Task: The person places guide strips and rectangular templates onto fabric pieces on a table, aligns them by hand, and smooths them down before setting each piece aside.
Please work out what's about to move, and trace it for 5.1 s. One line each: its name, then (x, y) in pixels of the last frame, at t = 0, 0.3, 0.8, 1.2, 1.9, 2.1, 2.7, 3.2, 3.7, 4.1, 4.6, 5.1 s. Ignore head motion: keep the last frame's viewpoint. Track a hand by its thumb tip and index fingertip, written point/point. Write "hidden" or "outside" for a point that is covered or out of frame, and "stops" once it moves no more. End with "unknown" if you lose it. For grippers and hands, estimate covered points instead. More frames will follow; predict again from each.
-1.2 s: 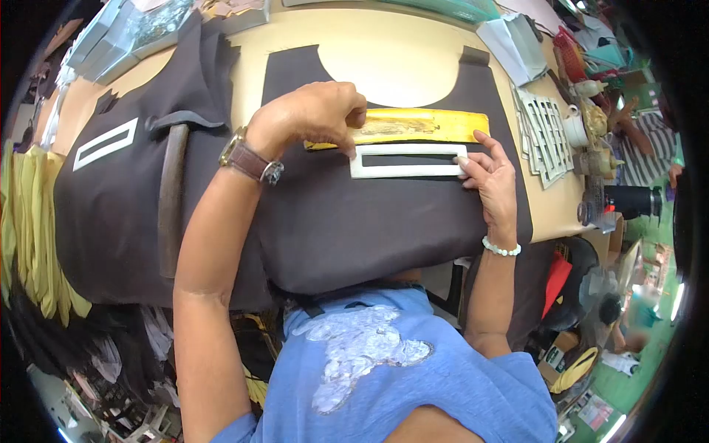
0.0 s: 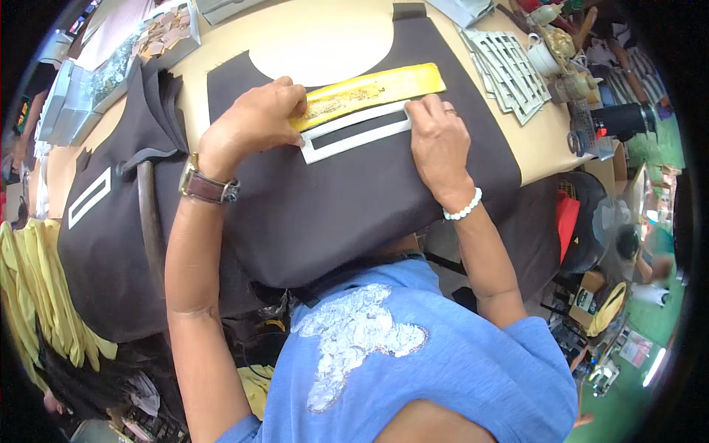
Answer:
yellow guide strip: (368, 92) (368, 92) (368, 92) (368, 92) (368, 92) (368, 92) (314, 24) (293, 9) stops
white rectangular frame template: (358, 130) (358, 123) (359, 123) (355, 122) (355, 122) (355, 122) (355, 122) (356, 133) hidden hidden (86, 246) (77, 215)
dark brown fabric piece: (366, 177) (366, 177) (366, 177) (366, 177) (366, 177) (366, 177) (366, 177) (375, 174) (152, 404) (120, 324) (172, 269) (165, 242)
left hand: (296, 136)/(297, 107) (294, 157)/(310, 143) (289, 175)/(309, 147) (284, 176)/(309, 149) (292, 184)/(308, 151) (289, 197)/(290, 168) (276, 177)/(227, 155) (273, 197)/(262, 168) unknown
right hand: (413, 116)/(413, 110) (431, 104)/(423, 88) (340, 154)/(323, 121) (428, 119)/(419, 91) (424, 147)/(419, 132) (433, 141)/(427, 132) (339, 34)/(335, 12) (470, 78)/(475, 70) unknown

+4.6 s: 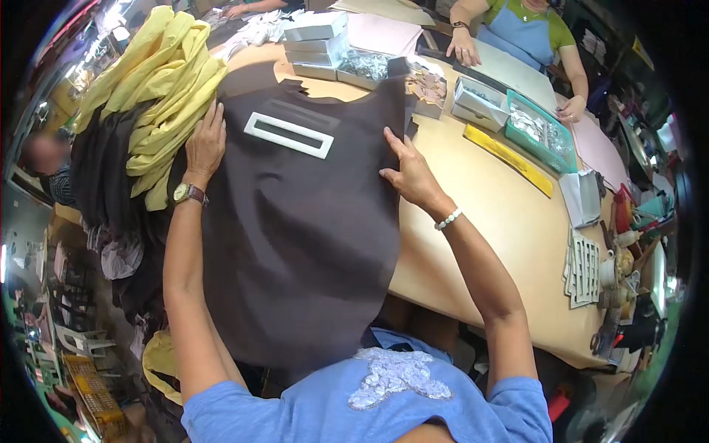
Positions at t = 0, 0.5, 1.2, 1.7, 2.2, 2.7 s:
white rectangular frame template: (288, 135) (301, 113) stops
dark brown fabric piece: (297, 221) (305, 202) (301, 203) (307, 194) stops
left hand: (220, 121)/(219, 101) (242, 92)/(234, 72) (319, 111)/(307, 89) (325, 125)/(312, 110) stops
right hand: (385, 172)/(389, 128) (377, 139)/(391, 112) (388, 122)/(401, 105) (399, 182)/(410, 183) (402, 182)/(409, 181) (354, 191)/(345, 166)

